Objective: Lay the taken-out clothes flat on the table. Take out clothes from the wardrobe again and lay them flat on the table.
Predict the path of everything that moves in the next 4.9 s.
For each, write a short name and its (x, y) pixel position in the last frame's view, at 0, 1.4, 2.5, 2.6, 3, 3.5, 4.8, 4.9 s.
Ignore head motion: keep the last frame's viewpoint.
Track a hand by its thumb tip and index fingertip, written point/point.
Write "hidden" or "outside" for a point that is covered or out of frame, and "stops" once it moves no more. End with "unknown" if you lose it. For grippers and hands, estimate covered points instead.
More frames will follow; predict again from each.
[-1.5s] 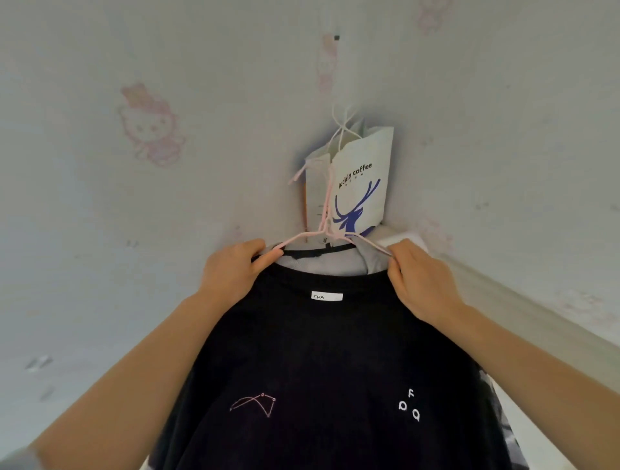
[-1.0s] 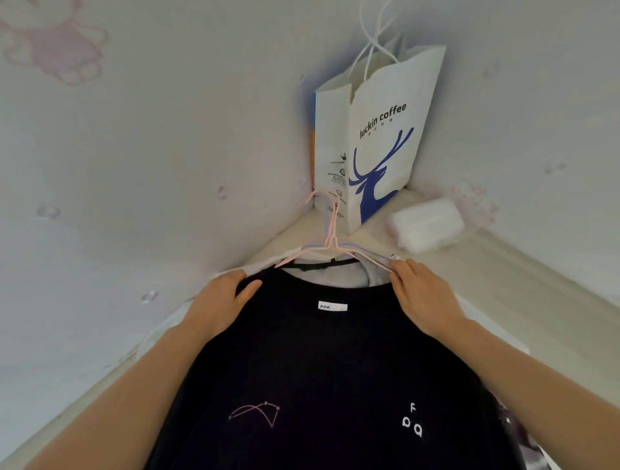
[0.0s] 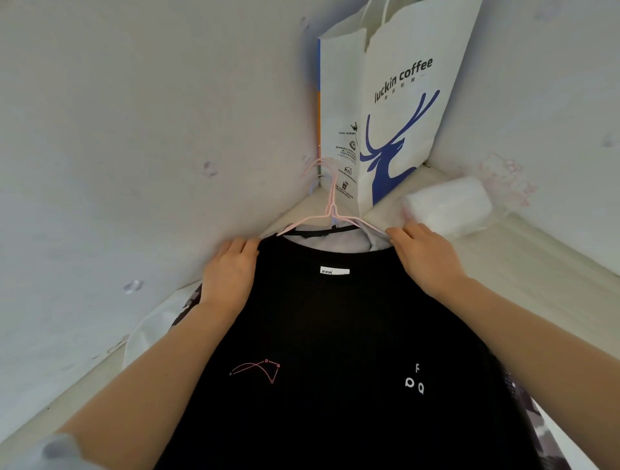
black sweatshirt bundle on pink hangers: (334, 368) (352, 360) (352, 360) (352, 360) (352, 360) (352, 360) hidden hidden
left hand: (253, 257)/(252, 251) outside unknown
right hand: (402, 252)/(397, 240) outside unknown

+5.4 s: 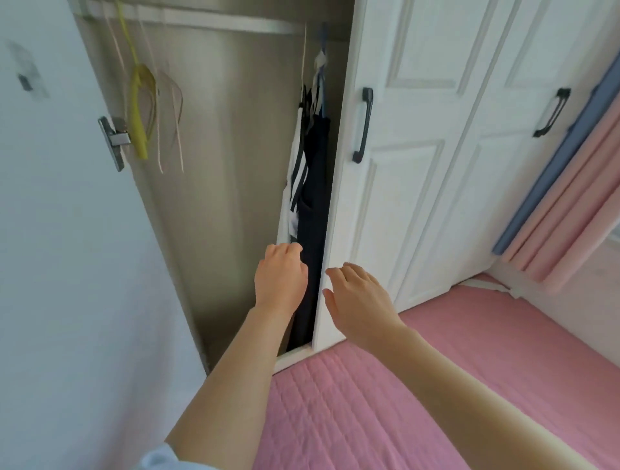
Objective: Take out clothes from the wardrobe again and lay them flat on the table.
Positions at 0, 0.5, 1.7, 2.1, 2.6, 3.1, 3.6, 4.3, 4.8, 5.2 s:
white lettered T-shirt on pink hanger: (293, 189) (293, 189) (276, 167) (266, 170) (270, 167) (271, 155) (265, 150) (278, 196) (278, 254) (256, 383)
dark trousers on blue hanger: (313, 223) (313, 223) (302, 219) (290, 214) (288, 207) (291, 201) (289, 200) (300, 236) (308, 272) (308, 332)
left hand: (297, 256)/(299, 246) (288, 158)/(289, 156) (281, 121)/(292, 111) (274, 123)/(279, 106) (282, 100)/(287, 108) (278, 85)/(284, 96) (264, 85)/(271, 93) (273, 127)/(280, 132) (279, 141)/(289, 151) (265, 213)/(278, 219)
right hand: (325, 287)/(329, 279) (322, 186)/(320, 180) (292, 142)/(303, 111) (279, 134)/(300, 95) (295, 119)/(295, 117) (304, 102)/(301, 107) (295, 94)/(293, 99) (301, 143)/(297, 142) (322, 160)/(313, 169) (333, 229)/(320, 236)

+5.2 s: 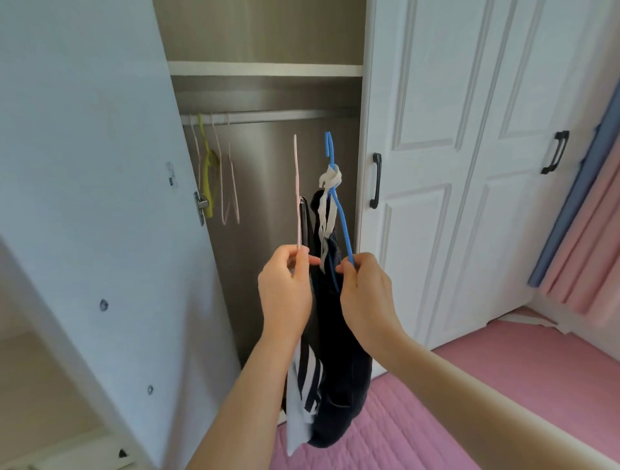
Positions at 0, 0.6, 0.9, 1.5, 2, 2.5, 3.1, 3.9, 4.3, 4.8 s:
white lettered T-shirt on pink hanger: (303, 354) (283, 420) outside hidden hidden hidden hidden hidden hidden hidden
dark trousers on blue hanger: (339, 349) (323, 394) (336, 458) hidden hidden hidden hidden hidden hidden hidden
left hand: (303, 248)/(312, 252) (296, 283)/(306, 287) (296, 326)/(307, 331) unknown
right hand: (350, 256)/(342, 262) (353, 301)/(341, 308) (384, 361)/(368, 365) unknown

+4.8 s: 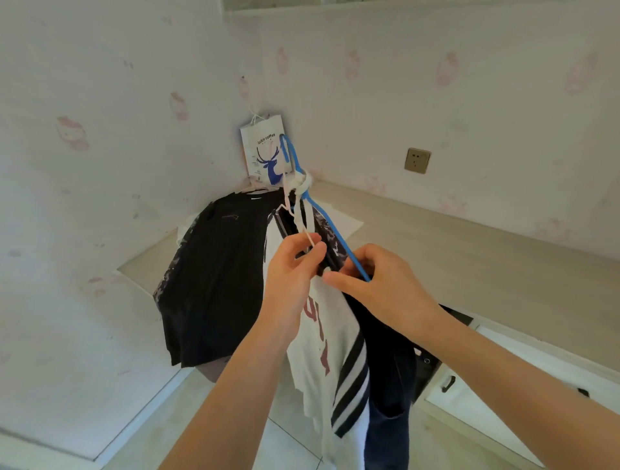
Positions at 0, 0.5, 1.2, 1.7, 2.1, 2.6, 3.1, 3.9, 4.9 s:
white lettered T-shirt on pink hanger: (325, 339) (318, 313) (352, 316) (357, 314) (327, 310) (293, 260) (256, 213) (257, 235) (269, 267)
dark trousers on blue hanger: (389, 363) (377, 349) (470, 321) (447, 366) (327, 221) (274, 172) (320, 226) (246, 152) (262, 212)
left hand: (318, 243)/(323, 235) (311, 213)/(321, 203) (317, 208)/(315, 216) (339, 191)/(318, 209) (306, 167)/(277, 190) (205, 141)/(190, 159) (186, 97)/(169, 116) (214, 153)/(205, 157) (216, 198)/(210, 205)
right hand: (322, 271)/(342, 267) (334, 242)/(334, 238) (407, 242)/(400, 239) (443, 214)/(442, 209) (419, 184)/(410, 188) (340, 130)/(338, 138) (286, 101)/(288, 110) (272, 151)/(276, 156) (282, 190)/(281, 192)

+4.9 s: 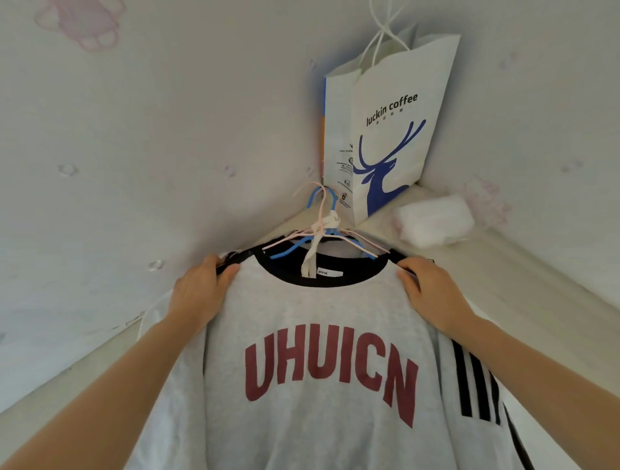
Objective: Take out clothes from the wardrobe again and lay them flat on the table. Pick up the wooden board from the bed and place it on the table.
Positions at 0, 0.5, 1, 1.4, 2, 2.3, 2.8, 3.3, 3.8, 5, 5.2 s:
white lettered T-shirt on pink hanger: (325, 388) (326, 370) (323, 374) (327, 379) (337, 399) (337, 399) (337, 399) (337, 399) hidden hidden hidden
dark trousers on blue hanger: (334, 262) (331, 251) (333, 258) outside outside outside outside outside hidden hidden hidden
left hand: (235, 264)/(222, 272) (249, 241)/(236, 245) (266, 253)/(258, 237) (269, 289)/(271, 255) outside outside unknown
right hand: (401, 272)/(397, 269) (400, 251)/(399, 248) (402, 265)/(386, 236) (415, 302)/(405, 272) outside outside unknown

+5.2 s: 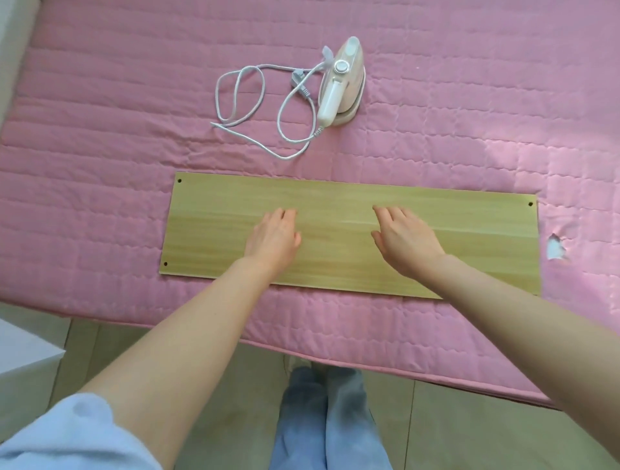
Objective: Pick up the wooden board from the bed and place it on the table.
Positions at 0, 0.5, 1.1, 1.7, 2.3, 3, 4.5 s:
wooden board: (349, 235) (346, 238) (344, 263) (343, 280) (341, 276) (337, 324) outside
left hand: (296, 230)/(292, 212) (317, 207)/(309, 173) (326, 243)/(317, 200) (298, 303)/(286, 276) (308, 327)/(310, 326) (332, 355)/(310, 356) outside
right hand: (375, 231)/(379, 208) (363, 216)/(375, 182) (356, 244)/(373, 210) (365, 280)/(375, 247) (333, 248)/(345, 219) (347, 279)/(352, 257) outside

